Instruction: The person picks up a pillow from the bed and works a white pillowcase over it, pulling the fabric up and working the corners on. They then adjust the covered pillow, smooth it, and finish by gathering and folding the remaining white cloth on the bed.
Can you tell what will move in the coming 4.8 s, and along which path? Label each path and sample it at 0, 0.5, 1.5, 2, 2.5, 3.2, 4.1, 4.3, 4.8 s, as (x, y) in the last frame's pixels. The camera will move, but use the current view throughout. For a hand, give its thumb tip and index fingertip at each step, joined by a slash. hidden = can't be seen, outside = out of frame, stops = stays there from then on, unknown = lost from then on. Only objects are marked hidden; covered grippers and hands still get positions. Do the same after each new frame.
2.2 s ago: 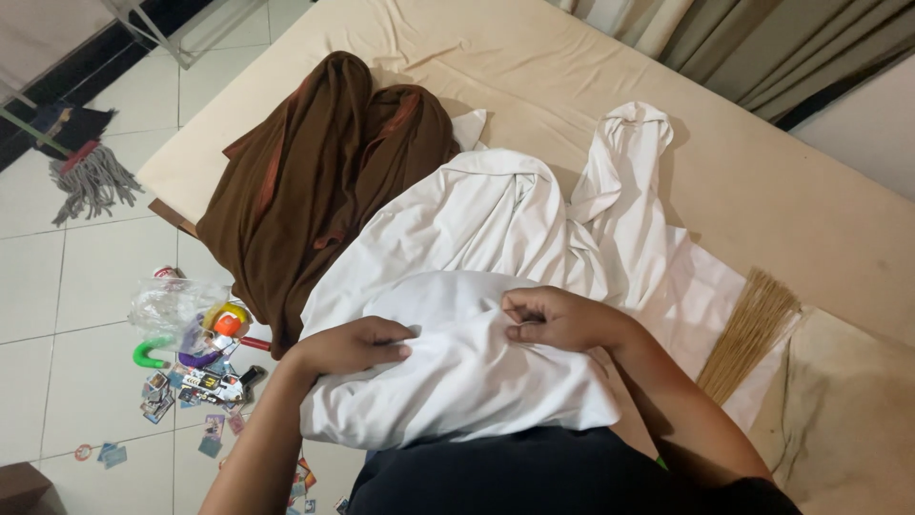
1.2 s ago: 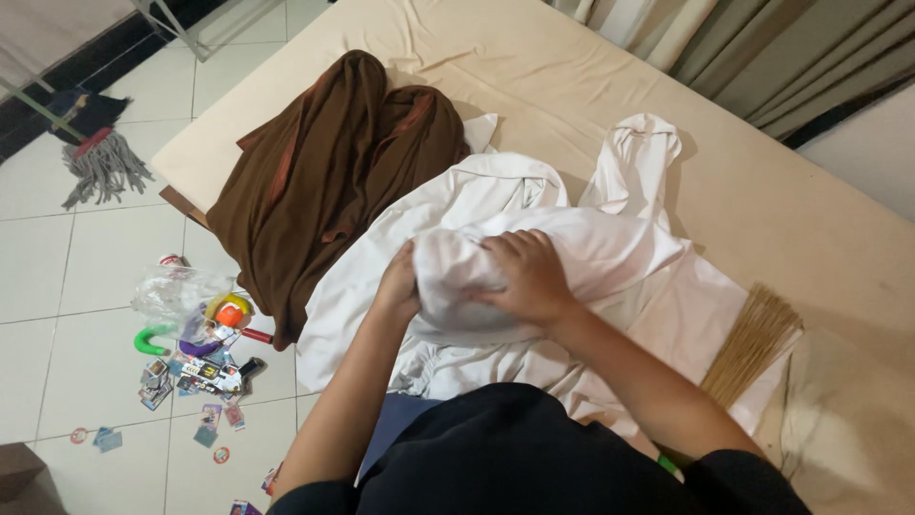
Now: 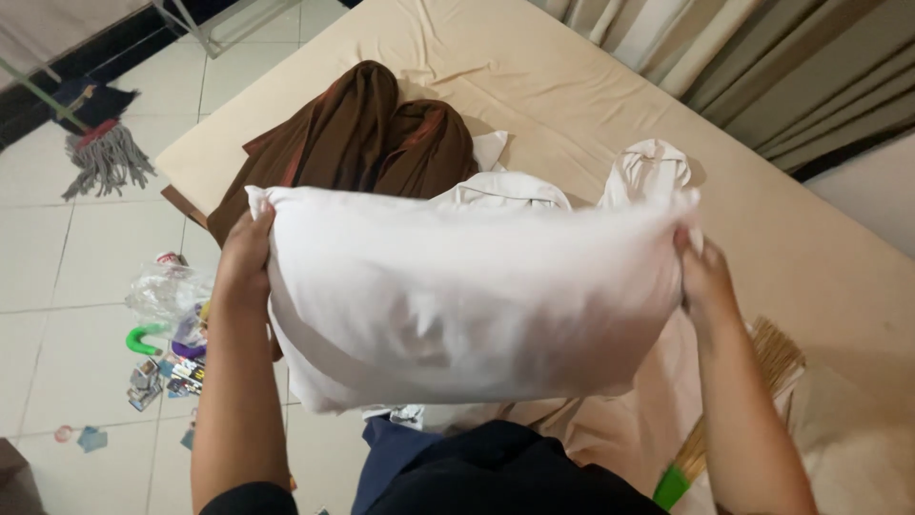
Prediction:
white pillow: (469, 300) (494, 265) (486, 310) outside outside outside outside outside outside
left hand: (267, 204)/(286, 206) (432, 271)/(419, 240) (402, 261)/(389, 282) (537, 362)/(522, 367) outside outside outside outside outside
right hand: (679, 228)/(666, 229) (457, 276)/(464, 248) (609, 342)/(612, 365) outside outside outside outside outside outside

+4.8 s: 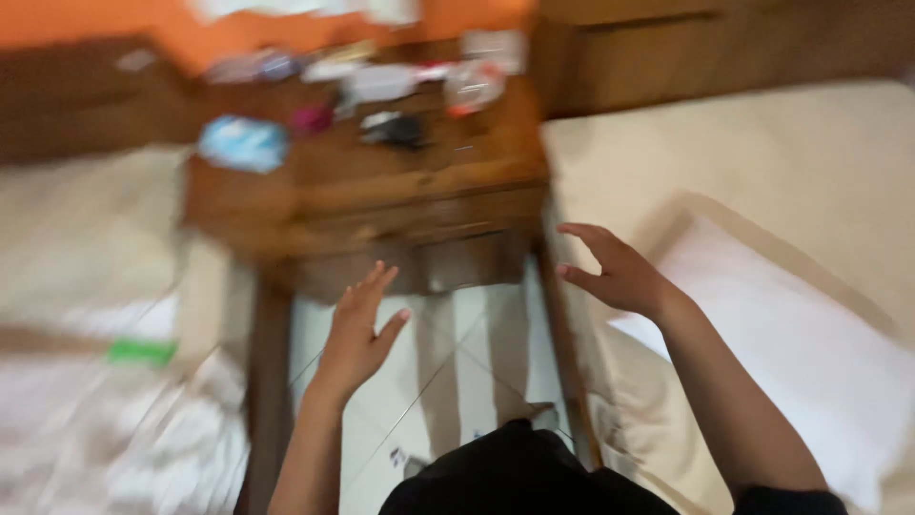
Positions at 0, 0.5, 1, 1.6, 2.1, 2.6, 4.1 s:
large white bed sheet: (157, 451) (157, 451) (157, 451) outside outside outside (437, 295)
left hand: (409, 316)/(395, 272) outside outside outside outside outside (169, 289)/(192, 276)
right hand: (563, 272)/(564, 227) (243, 360)/(227, 325) (141, 398)/(129, 380) (121, 344)/(114, 339) (113, 393)/(93, 391) outside unknown

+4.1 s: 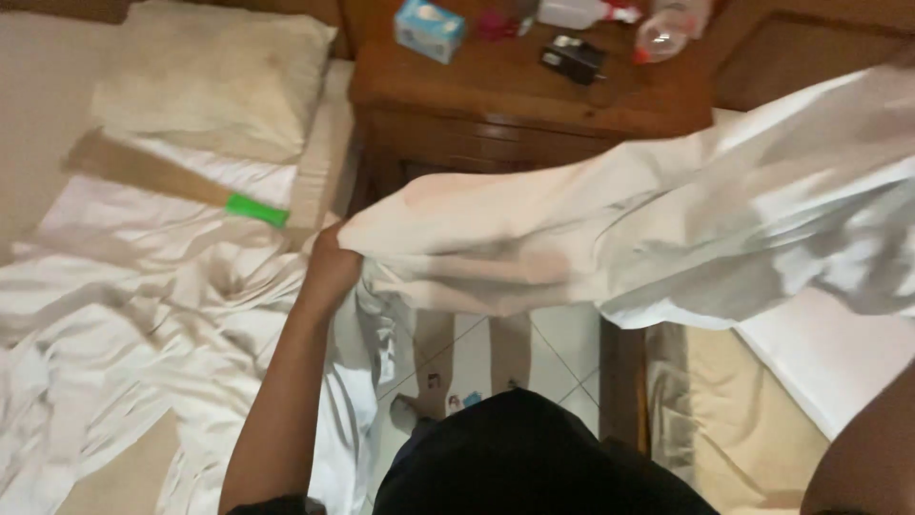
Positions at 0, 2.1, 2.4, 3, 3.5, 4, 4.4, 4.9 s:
white pillow: (822, 351) (822, 351) outside outside (657, 221) (504, 145) (604, 103) (560, 70)
large white bed sheet: (586, 236) outside (908, 213) stops
left hand: (367, 234)/(379, 224) (855, 436)/(901, 427) (693, 446)/(668, 401) (852, 351)/(848, 357) (637, 205)/(638, 201) (392, 125)/(400, 108) (454, 130)/(457, 142) (422, 86)/(422, 91)

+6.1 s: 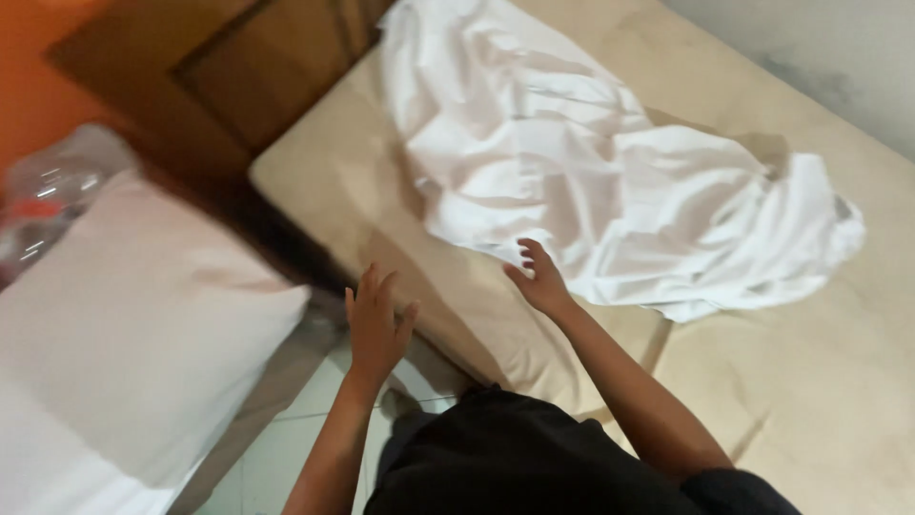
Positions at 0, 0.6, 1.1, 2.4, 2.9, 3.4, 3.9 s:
large white bed sheet: (600, 186) (442, 326) (412, 320) (369, 230) (384, 341) (391, 256) (403, 232)
left hand: (415, 308)/(392, 277) (419, 506)/(427, 506) (341, 509)/(341, 487) unknown
right hand: (506, 270)/(518, 241) (576, 380)/(569, 366) (518, 361)/(492, 376) (456, 57)/(437, 64) (520, 312)/(524, 292) (380, 369)/(355, 324) (369, 298)/(372, 301)

